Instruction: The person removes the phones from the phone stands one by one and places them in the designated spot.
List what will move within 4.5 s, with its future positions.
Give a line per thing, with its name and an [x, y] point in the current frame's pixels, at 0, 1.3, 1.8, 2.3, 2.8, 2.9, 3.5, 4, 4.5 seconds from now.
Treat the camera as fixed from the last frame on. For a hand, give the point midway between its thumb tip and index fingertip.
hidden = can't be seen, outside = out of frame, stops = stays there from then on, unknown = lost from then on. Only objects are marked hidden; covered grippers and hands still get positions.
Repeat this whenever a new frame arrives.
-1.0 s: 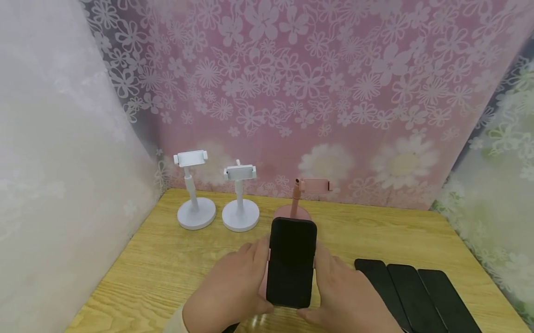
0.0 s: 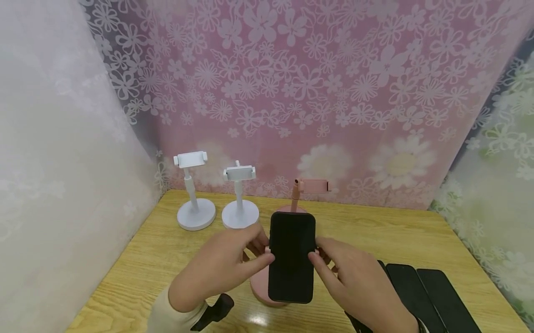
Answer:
right hand: [313, 254] [312, 253] [313, 253] [313, 254] [304, 226] [296, 223] [272, 226] stops

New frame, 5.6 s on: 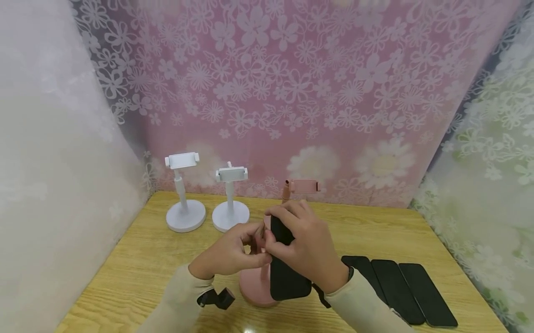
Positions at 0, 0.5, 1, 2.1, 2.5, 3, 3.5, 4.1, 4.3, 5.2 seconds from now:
black smartphone: [290, 258] [290, 259] [291, 260] [292, 266] [290, 268] [289, 270] [290, 273] [294, 282] [293, 285] [299, 299]
right hand: [273, 223] [275, 221] [276, 219] [275, 226] [275, 228] [275, 229] [273, 233] [282, 240] [283, 243] [292, 263]

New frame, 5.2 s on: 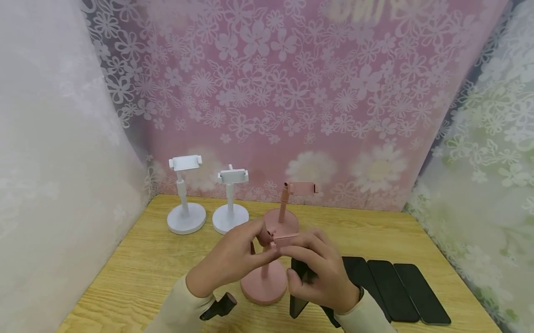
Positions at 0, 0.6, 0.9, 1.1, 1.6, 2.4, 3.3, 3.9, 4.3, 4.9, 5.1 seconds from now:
black smartphone: [300, 285] [414, 273] [451, 286] [457, 293] [450, 287] [439, 280] [432, 280] stops
pink phone stand: [265, 262] [270, 261] [271, 259] [271, 258] stops
right hand: [293, 255] [397, 243] [428, 255] [431, 264] [427, 263] [426, 259] [419, 263] [406, 252] [346, 215] [316, 227] [308, 233]

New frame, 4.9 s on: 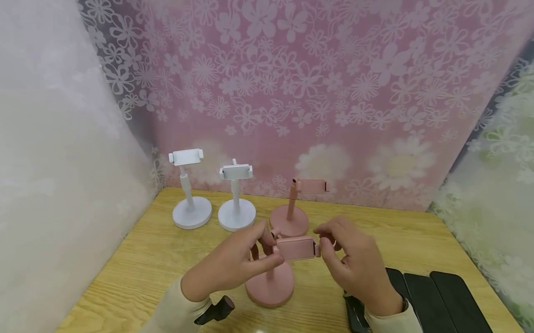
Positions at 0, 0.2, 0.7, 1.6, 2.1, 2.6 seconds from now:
pink phone stand: [271, 264] [272, 264] [272, 265] [317, 258] [353, 204] hidden
right hand: [323, 235] [314, 240] [308, 242] [353, 208] [391, 175] unknown

